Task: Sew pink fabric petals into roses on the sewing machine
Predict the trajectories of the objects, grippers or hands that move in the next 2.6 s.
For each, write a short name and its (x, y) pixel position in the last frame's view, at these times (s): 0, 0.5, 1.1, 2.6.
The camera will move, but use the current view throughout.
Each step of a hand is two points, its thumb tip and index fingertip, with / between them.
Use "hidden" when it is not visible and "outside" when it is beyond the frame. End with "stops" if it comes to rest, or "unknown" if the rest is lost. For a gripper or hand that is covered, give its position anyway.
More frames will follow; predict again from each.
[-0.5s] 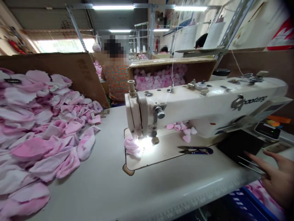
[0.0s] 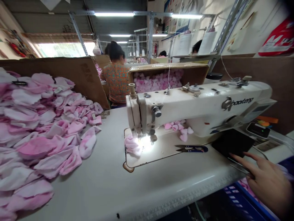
metal tweezers: (240, 167) (231, 162) (232, 162) (244, 163)
right hand: (251, 172)/(233, 155) (245, 163)/(227, 149) (243, 163)/(228, 148) (257, 161)/(245, 151)

